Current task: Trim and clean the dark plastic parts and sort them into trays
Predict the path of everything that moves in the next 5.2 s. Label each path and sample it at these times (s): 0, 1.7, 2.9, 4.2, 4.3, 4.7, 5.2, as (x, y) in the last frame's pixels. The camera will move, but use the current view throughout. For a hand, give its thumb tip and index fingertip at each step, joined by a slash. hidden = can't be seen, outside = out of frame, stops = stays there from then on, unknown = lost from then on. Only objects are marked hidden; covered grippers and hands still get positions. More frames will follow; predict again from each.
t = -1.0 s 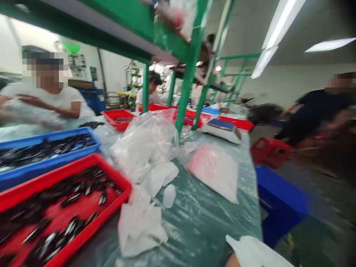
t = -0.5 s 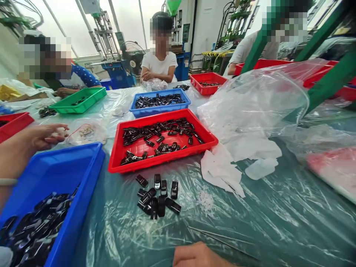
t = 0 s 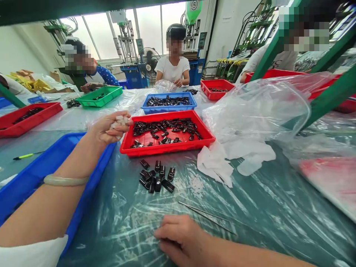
translucent white squeeze bottle: (250, 165) (250, 165) (250, 165) (217, 207) (216, 208) (214, 213) (219, 219)
handful of small white plastic inserts: (121, 123) (208, 190) stops
glossy black plastic shell: hidden hidden (189, 202) (199, 223) (199, 224) (201, 228) (202, 231)
right hand: (162, 242)/(156, 245) (166, 261)/(165, 259) (243, 187)/(245, 175) (228, 197)/(209, 191) (227, 200)/(207, 193) (224, 207)/(205, 198) (228, 214)/(209, 204)

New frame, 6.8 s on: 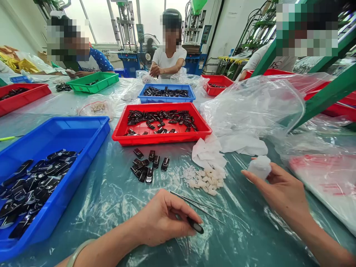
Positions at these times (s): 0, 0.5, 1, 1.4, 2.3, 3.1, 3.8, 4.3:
translucent white squeeze bottle: (259, 168) (245, 193) (227, 213) (225, 217) (261, 173) (258, 175) stops
small white oval insert: hidden hidden hidden hidden hidden (215, 195) (197, 223) (195, 221)
left hand: (199, 234)/(204, 223) (202, 238)/(203, 228) (201, 240)/(202, 232) (202, 243)/(203, 234) (198, 234)/(198, 226) (194, 235)/(200, 230) (192, 232)/(199, 230) (194, 230)/(199, 231)
right hand: (247, 171)/(249, 166) (244, 187)/(234, 175) (239, 205)/(214, 198) (236, 213)/(209, 204) (250, 173)/(265, 161) (218, 194)/(219, 200) (207, 227)/(196, 229) (208, 233)/(192, 225)

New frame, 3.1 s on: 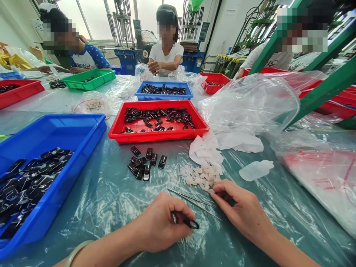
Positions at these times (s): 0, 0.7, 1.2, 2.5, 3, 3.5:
small white oval insert: (211, 191) (194, 220) (191, 218) stops
right hand: (215, 191)/(216, 196) (203, 223)/(193, 225) (204, 229)/(189, 221) (186, 179)/(184, 186) (201, 206)/(197, 212) (201, 216)/(193, 220)

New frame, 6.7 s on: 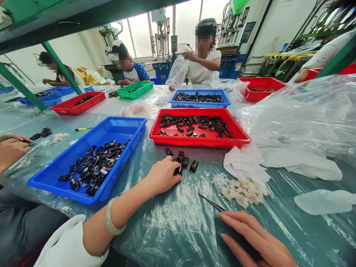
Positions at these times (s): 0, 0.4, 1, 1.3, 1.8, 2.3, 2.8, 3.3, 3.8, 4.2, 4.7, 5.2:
translucent white squeeze bottle: (324, 202) (324, 202) (324, 202) (324, 202) (324, 202) (320, 200) (272, 222) (258, 225) (258, 227) (263, 232) (261, 230) (257, 225)
glossy black plastic shell: (178, 171) (185, 176) (225, 219) (225, 217) (224, 211) (229, 224) (234, 230) stops
left hand: (180, 176)/(180, 169) (187, 180)/(187, 177) (229, 204)/(222, 205) (229, 200)/(226, 205) (233, 219)/(230, 218) (237, 236)/(237, 231) (241, 244)/(240, 241) (240, 244)/(240, 244) (241, 245)/(239, 244) (241, 246)/(241, 246) (241, 245)/(240, 246) (240, 244)/(238, 246)
right hand: (227, 234)/(220, 218) (229, 230)/(221, 217) (225, 233)/(221, 205) (226, 231)/(220, 202) (296, 221)/(323, 205) (295, 194)/(299, 185) (278, 220)/(259, 203) (279, 230)/(250, 209) (283, 231)/(252, 211) (284, 235)/(256, 216) (286, 237)/(253, 216) (285, 234)/(249, 211)

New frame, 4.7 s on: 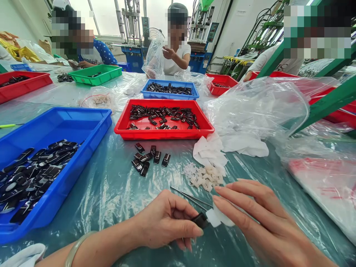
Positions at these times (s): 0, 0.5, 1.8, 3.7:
translucent white squeeze bottle: (221, 214) (218, 211) (223, 214) (256, 173)
glossy black plastic shell: (200, 221) (200, 221) (201, 225) (191, 208)
left hand: (205, 233)/(204, 232) (204, 233)/(203, 232) (205, 236)/(205, 237) (195, 219)/(197, 214)
right hand: (239, 216)/(216, 202) (238, 214)/(212, 199) (239, 212)/(216, 202) (241, 185)/(242, 178)

